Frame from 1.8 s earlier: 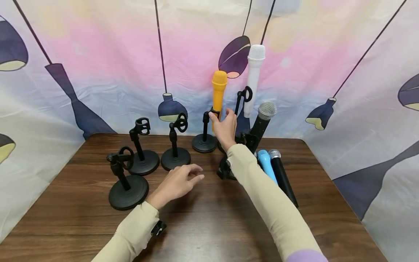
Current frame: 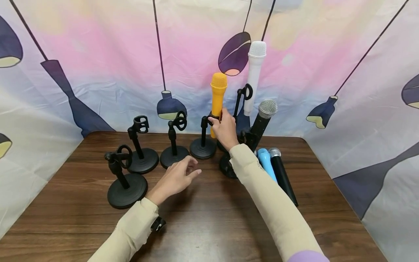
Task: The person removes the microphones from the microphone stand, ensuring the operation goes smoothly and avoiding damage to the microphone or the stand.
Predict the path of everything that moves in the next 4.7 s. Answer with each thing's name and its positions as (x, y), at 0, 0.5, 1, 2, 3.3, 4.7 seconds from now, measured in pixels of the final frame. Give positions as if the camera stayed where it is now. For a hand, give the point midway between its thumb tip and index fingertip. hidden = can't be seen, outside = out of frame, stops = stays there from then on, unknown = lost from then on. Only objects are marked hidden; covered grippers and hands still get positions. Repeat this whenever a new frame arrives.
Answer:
orange microphone: (217, 103) (219, 106) (220, 110) (219, 123) (216, 135) (217, 132)
short black stand with cylindrical clip: (204, 136) (204, 139) (205, 143) (202, 160) (198, 176) (199, 175)
left hand: (194, 167) (193, 161) (193, 157) (197, 146) (202, 157) (202, 158)
right hand: (207, 114) (208, 117) (209, 122) (207, 136) (206, 146) (207, 142)

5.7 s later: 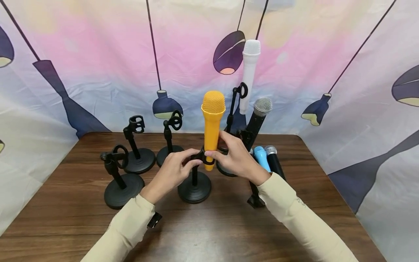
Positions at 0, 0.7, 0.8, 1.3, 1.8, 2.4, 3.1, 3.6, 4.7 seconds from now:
orange microphone: (212, 129) (212, 124) (212, 124) (213, 119) (214, 117) (219, 109) (244, 99) (260, 106) (287, 135)
short black stand with cylindrical clip: (194, 175) (194, 174) (194, 175) (194, 175) (194, 175) (194, 175) (187, 173) (180, 174) (162, 174)
left hand: (197, 158) (197, 157) (197, 158) (197, 158) (197, 159) (196, 157) (186, 153) (177, 154) (155, 153)
right hand: (201, 145) (202, 142) (202, 142) (203, 143) (203, 143) (205, 137) (223, 125) (244, 131) (279, 154)

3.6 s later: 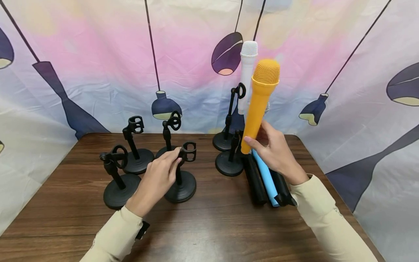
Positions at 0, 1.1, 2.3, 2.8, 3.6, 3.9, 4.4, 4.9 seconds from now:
orange microphone: (258, 106) (285, 135) (290, 169) (288, 172) stops
short black stand with cylindrical clip: (179, 173) (161, 174) stops
left hand: (176, 154) (154, 153) (153, 151) (153, 151) (154, 178) (169, 189) (189, 185) (198, 177)
right hand: (242, 131) (277, 153) (287, 179) (285, 181) (287, 169) (276, 156) (251, 135) (243, 128)

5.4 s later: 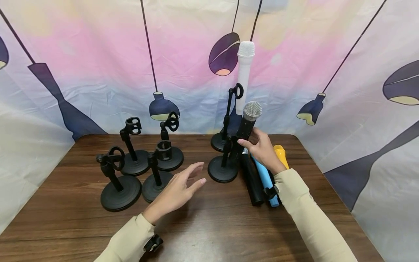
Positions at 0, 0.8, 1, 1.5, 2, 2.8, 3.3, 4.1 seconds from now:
speckled black microphone with silver head: (244, 133) (229, 143) (226, 145) (219, 149) (218, 150) (218, 147) (219, 146) (220, 143)
short black stand with loop clip: (225, 160) (213, 169) (209, 172) (204, 178) stops
left hand: (200, 172) (202, 159) (203, 156) (204, 158) (202, 165) stops
right hand: (235, 133) (221, 144) (217, 146) (210, 152) (210, 153) (212, 149) stops

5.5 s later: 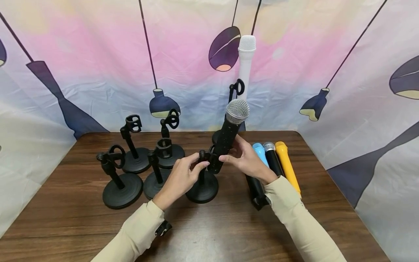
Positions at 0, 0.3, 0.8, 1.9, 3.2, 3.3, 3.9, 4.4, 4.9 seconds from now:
speckled black microphone with silver head: (227, 136) (228, 132) (229, 133) (239, 127) (275, 133) (279, 135) (294, 153) (299, 162) (303, 169)
short black stand with loop clip: (202, 176) (202, 176) (202, 177) (202, 177) (201, 159) (201, 157) (200, 149) (200, 146) (200, 144)
left hand: (203, 164) (202, 164) (203, 164) (203, 165) (198, 144) (198, 142) (196, 134) (196, 132) (196, 129)
right hand: (215, 144) (216, 141) (215, 144) (225, 135) (274, 142) (277, 143) (291, 155) (297, 166) (298, 172)

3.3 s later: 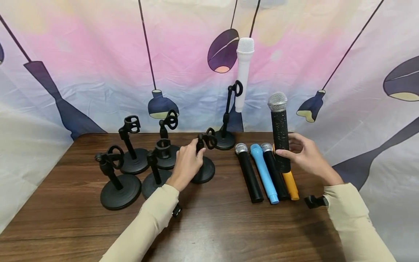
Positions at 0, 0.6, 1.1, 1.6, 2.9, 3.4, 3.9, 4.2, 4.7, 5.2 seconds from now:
speckled black microphone with silver head: (280, 132) (292, 149) (297, 160) (299, 167) stops
short black stand with loop clip: (200, 158) (199, 150) (199, 147) (199, 145) stops
left hand: (197, 143) (195, 134) (195, 132) (195, 129) (194, 133) (198, 152) (203, 167) (204, 168) (203, 169) (204, 172)
right hand: (275, 143) (288, 155) (294, 166) (296, 172) (298, 168) (283, 147) (248, 132) (234, 127) (224, 118) (221, 115)

